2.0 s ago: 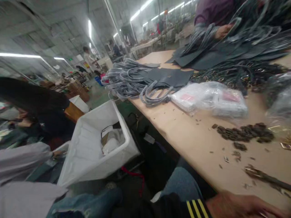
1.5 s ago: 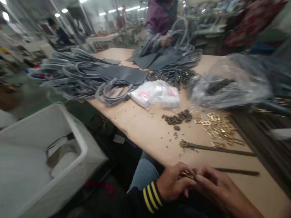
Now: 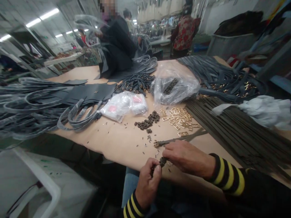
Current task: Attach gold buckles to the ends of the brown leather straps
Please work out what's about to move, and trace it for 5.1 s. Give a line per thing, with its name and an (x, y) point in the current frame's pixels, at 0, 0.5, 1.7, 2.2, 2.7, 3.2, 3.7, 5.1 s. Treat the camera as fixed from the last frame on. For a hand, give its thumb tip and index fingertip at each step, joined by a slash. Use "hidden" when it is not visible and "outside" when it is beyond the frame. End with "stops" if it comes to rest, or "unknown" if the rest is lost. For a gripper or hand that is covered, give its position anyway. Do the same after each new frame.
brown leather strap with gold buckle: (165, 159) (176, 176) (184, 188) (182, 186) (182, 185) (181, 188) (182, 187) (184, 183)
left hand: (160, 167)/(160, 171) (171, 177)/(171, 179) (178, 189)/(177, 188) (178, 188)/(178, 185) (177, 182)/(176, 183) (178, 181)/(178, 183) (179, 187)/(178, 184) (178, 183)/(182, 181)
right hand: (169, 157)/(169, 160) (176, 180)/(169, 176) (185, 188)/(192, 195) (182, 184)/(189, 191) (184, 187)/(189, 189) (181, 186)/(188, 189) (187, 187)/(191, 191) (188, 185)/(189, 186)

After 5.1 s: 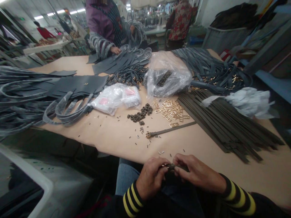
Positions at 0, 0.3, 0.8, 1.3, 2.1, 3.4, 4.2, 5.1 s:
brown leather strap with gold buckle: (172, 168) (172, 165) (175, 171) (173, 169) (182, 136) (183, 140) stops
brown leather strap: hidden hidden hidden hidden (205, 118) (171, 164) (167, 168) (171, 154)
left hand: (167, 168)/(171, 166) (166, 167)/(171, 165) (174, 174)/(178, 165) (170, 174)/(178, 168) (155, 140)/(159, 135) (164, 159)/(163, 161) (162, 163)/(165, 165) (170, 177)/(174, 180)
right hand: (176, 169)/(177, 171) (176, 166)/(176, 168) (174, 170)/(176, 169) (175, 168)/(174, 170) (202, 118)/(203, 118) (174, 164)/(169, 167) (166, 168)/(165, 172) (170, 158)/(169, 161)

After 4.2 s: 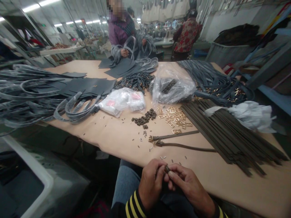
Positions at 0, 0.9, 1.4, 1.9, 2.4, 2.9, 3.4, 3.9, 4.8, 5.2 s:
brown leather strap: (169, 173) (174, 159) (168, 171) (166, 169) (169, 166) (169, 165) (160, 152) (161, 150) (166, 159) (168, 166)
small brown keeper loop: hidden hidden hidden hidden hidden hidden hidden (142, 129) (161, 153) (162, 160)
left hand: (164, 167)/(167, 169) (172, 181)/(175, 185) (161, 156)/(162, 159) (161, 156)/(160, 163) (156, 156)/(156, 156) (155, 154)/(157, 155) (150, 138)/(150, 139) (144, 130)/(144, 130) (161, 154)/(159, 154) (161, 159)/(159, 163)
right hand: (168, 172)/(166, 176) (172, 163)/(171, 166) (168, 171)/(165, 177) (166, 168)/(165, 177) (166, 167)/(163, 163) (164, 165)/(161, 162) (160, 152)/(164, 162) (161, 149)/(164, 159) (167, 159)/(169, 170) (170, 166)/(174, 178)

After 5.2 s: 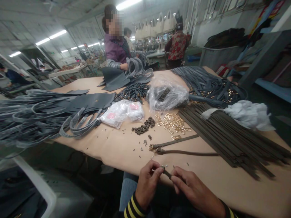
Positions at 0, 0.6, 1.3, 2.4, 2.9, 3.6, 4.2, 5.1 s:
brown leather strap: (169, 176) (170, 174) (192, 146) (191, 171) (191, 174) (190, 175) (190, 178) (186, 184)
gold buckle: hidden hidden (178, 136) (178, 171) (178, 176) (177, 177) (180, 185) (175, 177)
small brown keeper loop: (163, 170) hidden hidden (193, 176) (193, 179) (192, 179) (193, 181) hidden
left hand: (162, 168)/(161, 173) (166, 168)/(166, 180) (178, 136)/(178, 138) (180, 167)/(180, 174) (176, 171)/(175, 180) (181, 177)/(177, 183) (180, 178)/(175, 183) (173, 173)/(170, 178)
right hand: (171, 175)/(177, 188) (168, 175)/(167, 177) (193, 147)/(190, 149) (180, 172)/(175, 164) (179, 177)/(180, 185) (177, 176)/(178, 184) (179, 179)/(181, 189) (187, 181)/(194, 197)

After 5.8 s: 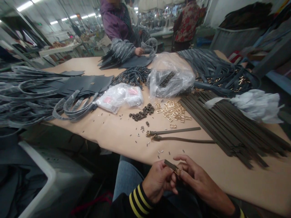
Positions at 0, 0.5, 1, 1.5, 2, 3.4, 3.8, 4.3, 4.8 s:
brown leather strap: (178, 172) (177, 174) (175, 173) (175, 171) (178, 177) (175, 170) (177, 171) (174, 177) (175, 174)
gold buckle: (177, 171) (176, 173) (175, 173) (174, 170) (178, 177) (175, 168) (175, 167) (170, 173) (168, 170)
left hand: (177, 165)/(178, 172) (175, 167)/(172, 170) (172, 162)/(167, 166) (171, 166)/(172, 168) (175, 175)/(175, 176) (174, 167)/(173, 169) (169, 163)/(170, 161) (169, 174)/(167, 172) (174, 175)/(165, 172)
right hand: (176, 168)/(173, 163) (175, 170)/(176, 174) (175, 171)/(175, 175) (172, 167)/(173, 168) (175, 174)/(176, 175) (174, 169)/(174, 169) (178, 172)/(179, 173) (172, 175)/(177, 181) (176, 173)/(177, 176)

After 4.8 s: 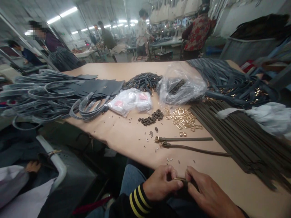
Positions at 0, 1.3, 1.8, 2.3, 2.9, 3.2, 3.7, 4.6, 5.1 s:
brown leather strap: (186, 184) (165, 148) (170, 149) (194, 154) (193, 155) (192, 156) (192, 157) (206, 169) (212, 176)
gold buckle: (179, 179) (157, 149) (158, 150) (168, 161) (172, 165) (175, 168) (172, 169) (167, 161) (170, 163)
small brown keeper loop: (156, 130) (157, 129) (170, 149) (180, 163) (179, 166) (180, 168) (178, 167) stops
left hand: (186, 185)/(175, 181) (157, 147)/(157, 153) (159, 148)/(159, 154) (171, 159)/(169, 166) (175, 165)/(174, 169) (179, 167)/(176, 170) (180, 171)/(175, 170) (172, 158)/(171, 167) (176, 160)/(174, 168)
right hand: (187, 183)/(188, 187) (158, 130)/(157, 128) (170, 147)/(168, 148) (180, 161)/(176, 162) (181, 164)/(179, 166) (181, 166)/(181, 172) (179, 170)/(180, 173) (181, 170)/(175, 164) (179, 170)/(175, 170)

